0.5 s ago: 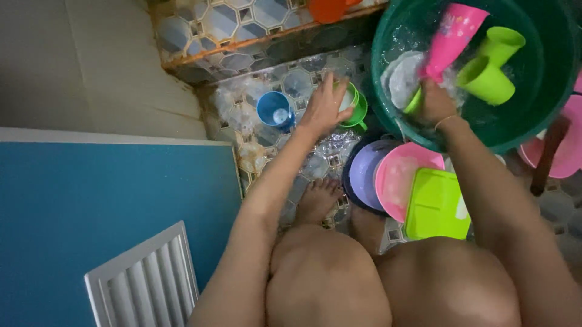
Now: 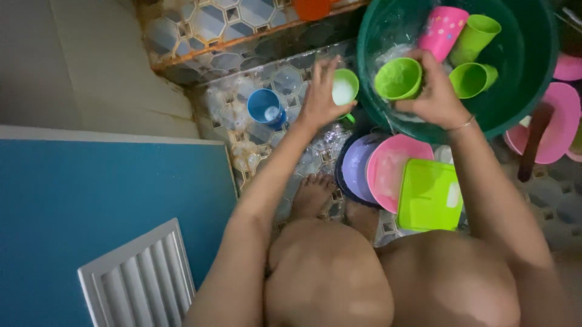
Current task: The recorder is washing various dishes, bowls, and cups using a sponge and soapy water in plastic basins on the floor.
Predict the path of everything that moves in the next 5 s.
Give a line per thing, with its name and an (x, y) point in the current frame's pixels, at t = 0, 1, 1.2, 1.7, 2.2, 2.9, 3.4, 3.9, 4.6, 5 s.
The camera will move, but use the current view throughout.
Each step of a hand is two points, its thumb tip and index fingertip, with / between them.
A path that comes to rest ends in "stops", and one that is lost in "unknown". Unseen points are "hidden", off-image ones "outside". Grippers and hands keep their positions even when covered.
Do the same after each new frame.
lime green tumbler: (398, 79) (394, 84) (418, 87) (432, 74) stops
lime green tumbler: (343, 89) (339, 100) (343, 112) (369, 125) (416, 82) (397, 73) (412, 97) (470, 102) stops
green mug with handle: (346, 113) (346, 113) (346, 113) (346, 113) (359, 66) (351, 82) (339, 126) (347, 178) (383, 104) (427, 72)
green mug with handle: hidden hidden hidden hidden hidden hidden hidden (336, 116) (336, 134) (378, 80)
left hand: (354, 105)/(338, 60) (353, 107)/(334, 76) (347, 106)/(335, 89) (336, 119)/(341, 98) (352, 97)/(360, 90) (346, 84)/(341, 76) (357, 108)/(341, 96) (332, 128)/(337, 119) (314, 119)/(332, 124) (358, 55)/(363, 54)
right hand: (395, 105)/(405, 62) (396, 117)/(398, 61) (413, 115)/(419, 63) (362, 114)/(371, 106) (402, 101)/(411, 74) (397, 98)/(394, 35) (406, 128)/(397, 75) (348, 147)/(353, 103) (376, 112)/(407, 80) (416, 91)/(443, 52)

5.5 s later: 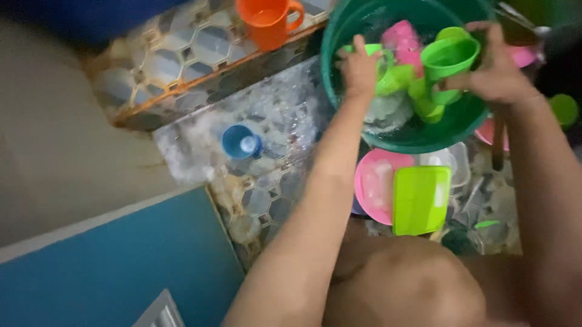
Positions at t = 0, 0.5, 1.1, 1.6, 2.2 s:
blue plastic goblet: (240, 143) (240, 143) (270, 133) (381, 88) (407, 59)
green mug with handle: (448, 65) (328, 112) (368, 69) (429, 78) (432, 67)
green mug with handle: (370, 60) (372, 115) stops
left hand: (383, 54)/(360, 42) (290, 153)/(250, 132) (242, 122)/(253, 117) (405, 41)/(383, 49) (422, 58)/(412, 27)
right hand: (443, 87)/(469, 32) (331, 139)/(328, 85) (365, 99)/(394, 53) (415, 91)/(422, 80) (419, 80)/(451, 61)

